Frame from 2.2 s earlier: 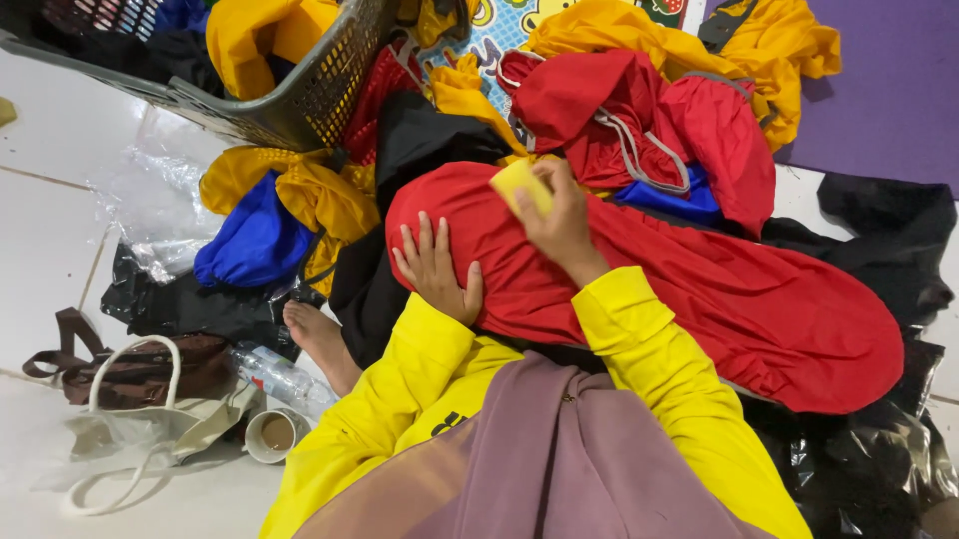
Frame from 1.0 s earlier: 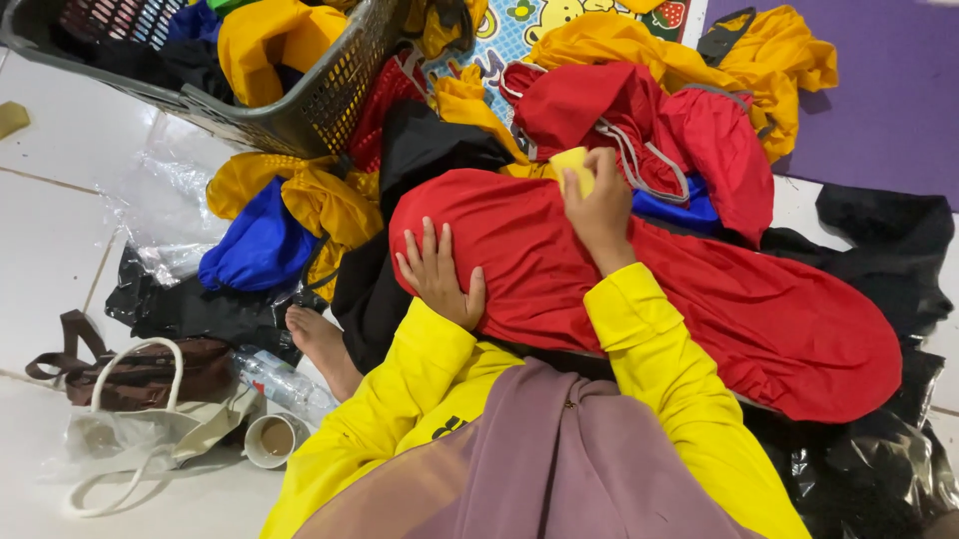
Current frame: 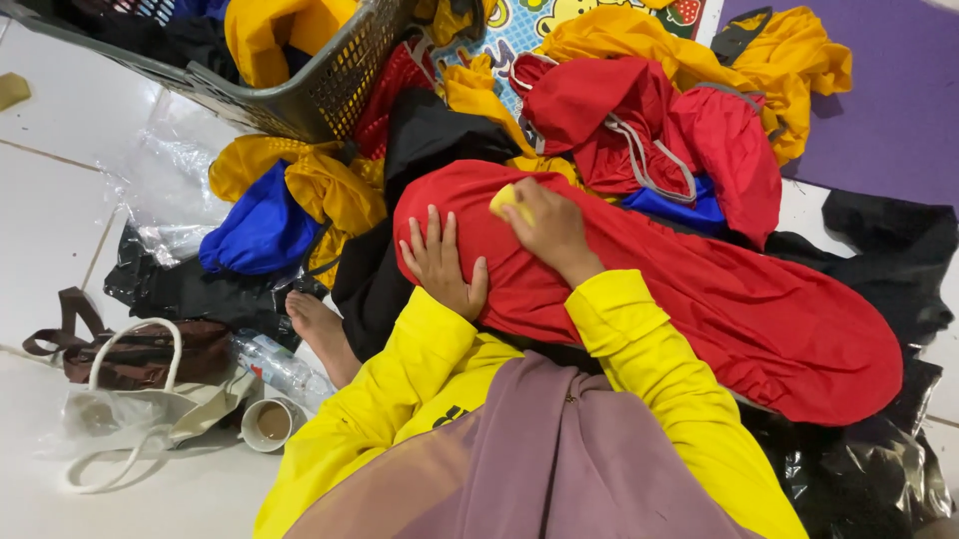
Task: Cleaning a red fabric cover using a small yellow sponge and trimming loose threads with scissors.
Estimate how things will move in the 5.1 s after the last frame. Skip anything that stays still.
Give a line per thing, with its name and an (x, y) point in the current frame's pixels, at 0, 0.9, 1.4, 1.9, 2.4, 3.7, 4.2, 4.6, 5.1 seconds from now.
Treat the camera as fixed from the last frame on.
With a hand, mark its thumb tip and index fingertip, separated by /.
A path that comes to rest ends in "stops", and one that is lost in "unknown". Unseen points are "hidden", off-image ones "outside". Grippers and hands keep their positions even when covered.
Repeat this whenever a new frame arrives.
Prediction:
small yellow sponge: (509, 202) (578, 173) (561, 180) (501, 204) (524, 222) (627, 280) (668, 291) (649, 298) (729, 292)
red fabric cover with grey trim: (649, 287) (649, 287) (649, 287) (649, 287) (649, 287) (649, 287) (659, 275) (682, 274) (707, 278)
left hand: (481, 259)/(454, 216) (483, 262)/(454, 218) (480, 260)/(454, 217) (481, 260)/(453, 216) (511, 234)/(514, 190) (565, 297)/(583, 248) (583, 321)/(581, 309) (609, 356)/(621, 319) (601, 364)/(620, 338)
right hand: (506, 211)/(519, 198) (567, 174)/(590, 168) (552, 185)/(571, 175) (499, 216)/(508, 198) (529, 245)/(536, 223) (622, 288)/(644, 278) (664, 296)/(687, 292) (655, 296)/(681, 289) (721, 300)/(756, 297)

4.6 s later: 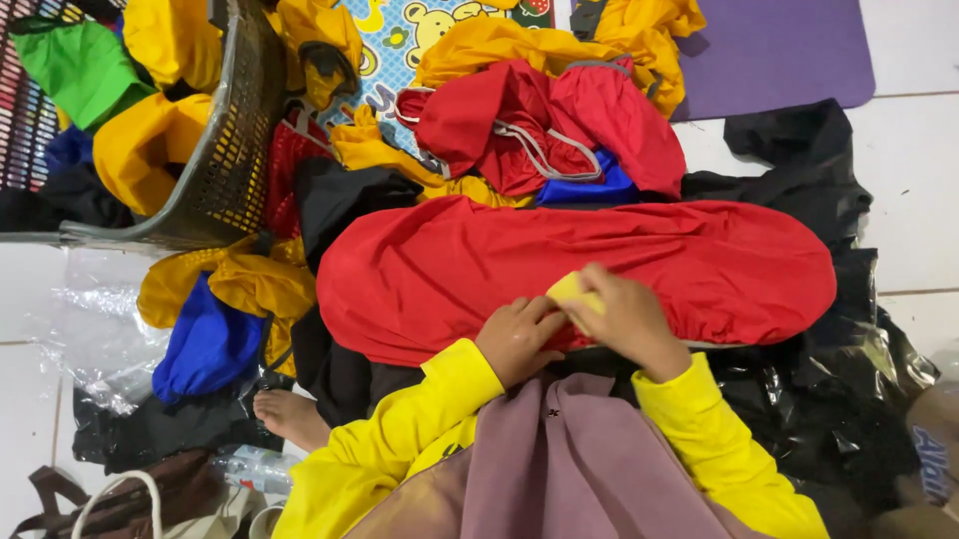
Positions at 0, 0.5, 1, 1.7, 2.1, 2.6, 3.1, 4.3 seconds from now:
small yellow sponge: (574, 293) (644, 263) (798, 250) (846, 284) (795, 273) (793, 263) (585, 289) (600, 286)
red fabric cover with grey trim: (577, 274) (597, 271) (596, 268) (583, 280) (577, 277) (558, 282) (563, 279) (582, 294)
left hand: (561, 358)/(559, 320) (556, 369)/(564, 338) (565, 377)/(572, 345) (420, 295)/(403, 264) (312, 265)/(324, 256) (301, 255)/(322, 254) (330, 244)/(341, 253) (421, 298)/(397, 256)
right hand: (579, 291)/(600, 275) (639, 273)/(669, 259) (772, 253)/(802, 260) (851, 277)/(873, 279) (790, 283)/(812, 272) (788, 273)/(804, 265) (573, 297)/(588, 284) (601, 287)/(607, 280)

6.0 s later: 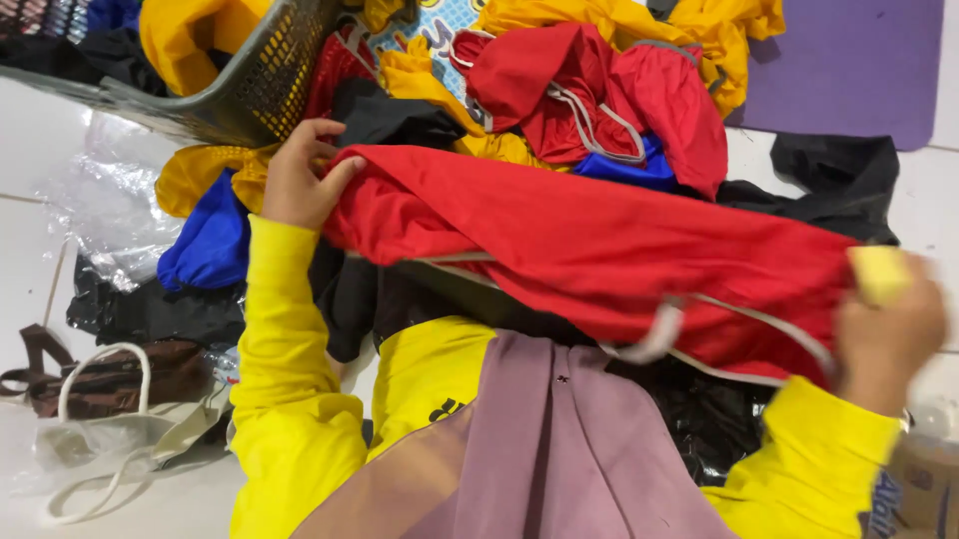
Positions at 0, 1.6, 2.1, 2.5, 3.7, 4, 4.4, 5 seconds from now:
small yellow sponge: (878, 274) hidden hidden (480, 237) (477, 189) (466, 207) (529, 146) (478, 170)
red fabric cover with grey trim: (592, 255) (616, 202) (604, 224) (588, 229) (581, 231) (572, 228) (575, 224) (559, 220)
left hand: (359, 160)/(343, 133) (273, 146)/(259, 109) (373, 249)/(355, 176) (508, 302)/(504, 271) (503, 303)/(505, 262) (467, 271)/(458, 252) (464, 258)/(453, 259) (456, 255)/(419, 241)
right hand: (861, 297)/(888, 262) (897, 323)/(915, 322) (888, 341)/(883, 336) (480, 254)/(477, 211) (474, 200)/(488, 181) (467, 213)/(484, 207) (516, 145)/(544, 153) (477, 182)/(490, 168)

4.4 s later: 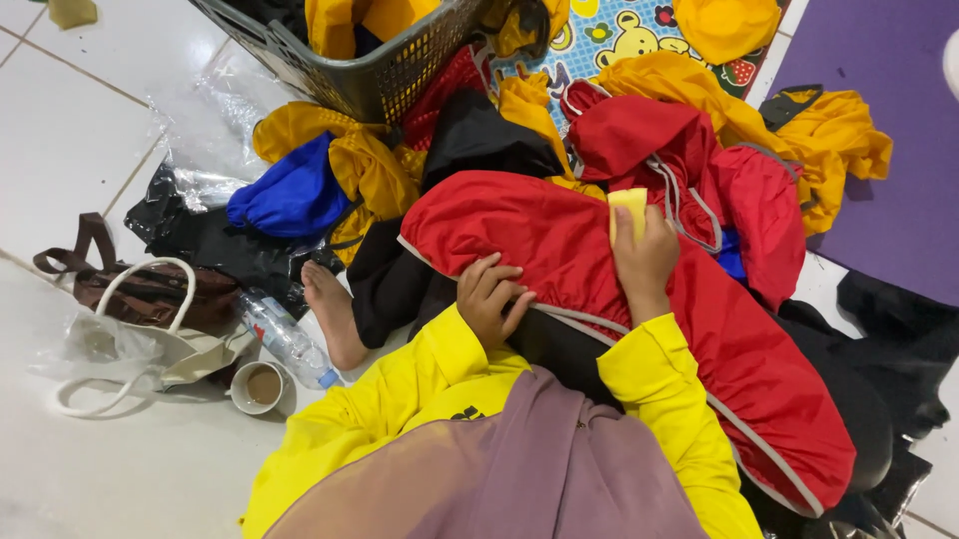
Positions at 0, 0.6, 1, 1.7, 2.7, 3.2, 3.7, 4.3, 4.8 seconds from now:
small yellow sponge: (626, 213) (575, 218) (550, 193) (594, 201) (756, 316) (640, 331) (665, 364) (717, 397) (713, 404)
red fabric cover with grey trim: (652, 299) (641, 290) (640, 294) (647, 298) (631, 285) (618, 277) (619, 282) (611, 280) (603, 280)
left hand: (533, 294)/(521, 292) (528, 289)/(500, 266) (528, 289)/(494, 257) (525, 294)/(505, 273) (592, 329)/(590, 326) (613, 352)/(627, 335) (617, 351)/(626, 348) (611, 347)/(611, 348) (596, 337)/(605, 334)
right hand: (616, 208)/(637, 223) (572, 229)/(585, 220) (542, 193)/(563, 186) (590, 199)/(606, 198) (756, 308)/(773, 323) (629, 335)/(646, 326) (658, 362)/(675, 364) (714, 389)/(723, 393) (712, 399)/(721, 402)

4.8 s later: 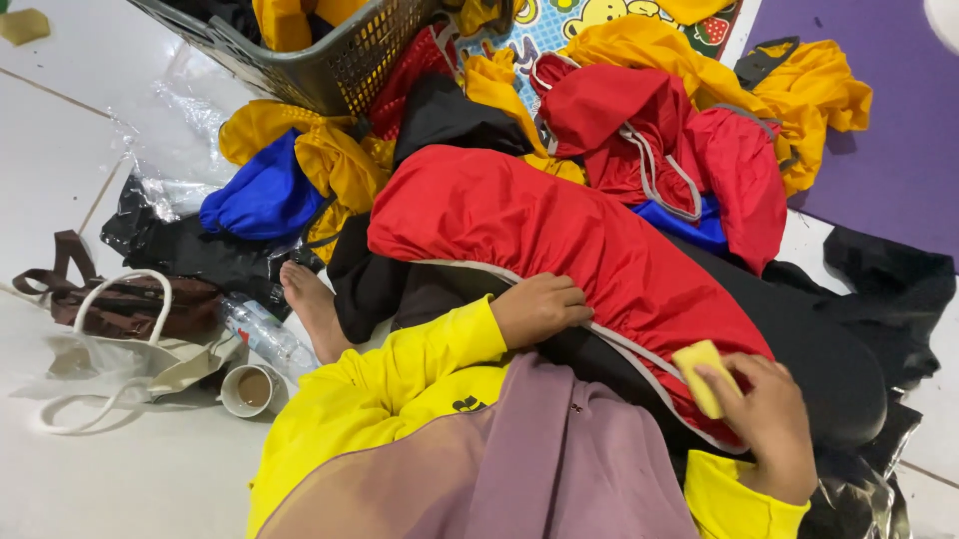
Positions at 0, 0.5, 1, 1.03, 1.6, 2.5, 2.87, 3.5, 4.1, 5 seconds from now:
small yellow sponge: (704, 374) (640, 330) (640, 301) (659, 293) (682, 248) (744, 347) (728, 356) (854, 391) (580, 270) (546, 202)
red fabric cover with grey trim: (584, 258) (596, 260) (592, 251) (590, 248) (591, 250) (580, 252) (581, 252) (608, 271) (607, 266) (631, 277)
left hand: (580, 316)/(590, 312) (596, 305)/(603, 306) (579, 313)/(583, 301) (577, 311)/(583, 301) (580, 302)/(582, 296) (533, 293)/(543, 293) (517, 275)/(519, 274) (423, 209)/(435, 200) (352, 238)/(361, 188) (539, 313)/(544, 269)
right hand: (703, 369)/(713, 371) (634, 332)/(651, 334) (637, 293)/(649, 294) (656, 288)/(672, 289) (676, 240)/(699, 245) (751, 342)/(760, 352) (735, 356)/(747, 369) (862, 388)/(879, 411) (579, 266)/(595, 268) (546, 200)/(564, 202)

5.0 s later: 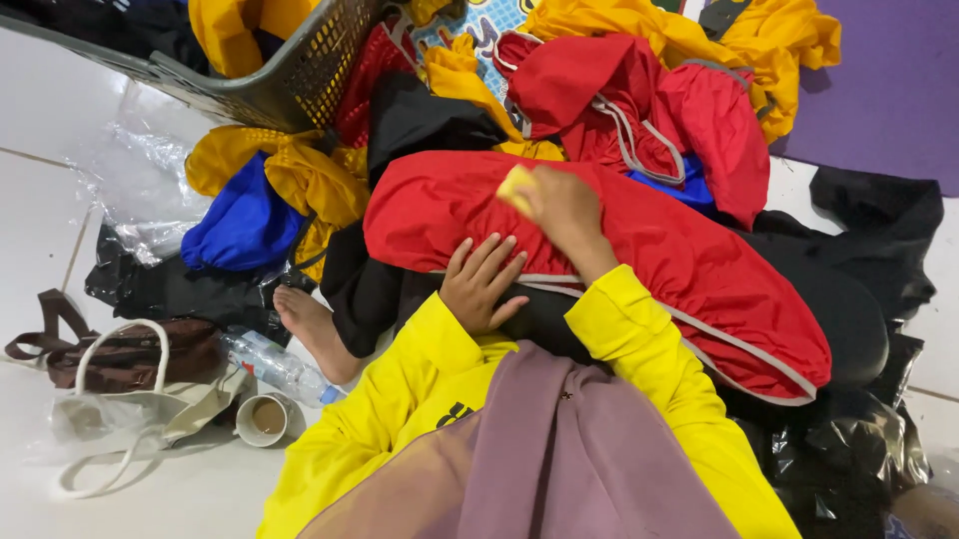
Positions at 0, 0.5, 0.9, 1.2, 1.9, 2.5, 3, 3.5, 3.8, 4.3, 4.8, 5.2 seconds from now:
small yellow sponge: (518, 189) (608, 181) (527, 238) (584, 191) (501, 193) (617, 188) (597, 225) (585, 251) (602, 223) (551, 162) (557, 154) (567, 286)
red fabric cover with grey trim: (614, 252) (611, 246) (614, 246) (609, 243) (605, 243) (604, 243) (606, 242) (606, 238) (600, 238) (587, 228) stops
left hand: (529, 302)/(527, 257) (521, 274)/(519, 253) (483, 233)/(454, 187) (476, 235)/(442, 185) (487, 249)/(451, 193) (487, 254)/(449, 194) (525, 278)/(523, 222) (503, 280)/(507, 256) (521, 290)/(532, 259) (534, 311)/(525, 256) (514, 307)/(503, 263) (382, 215)/(391, 232)
right hand: (517, 187)/(536, 185) (602, 176)/(623, 177) (521, 242)/(537, 229) (584, 185)/(598, 191) (497, 189)/(514, 186) (612, 178)/(632, 181) (587, 221)/(613, 218) (575, 253)/(595, 239) (596, 226)/(618, 213) (553, 155)/(569, 157) (552, 158)/(572, 150) (564, 293)/(583, 281)

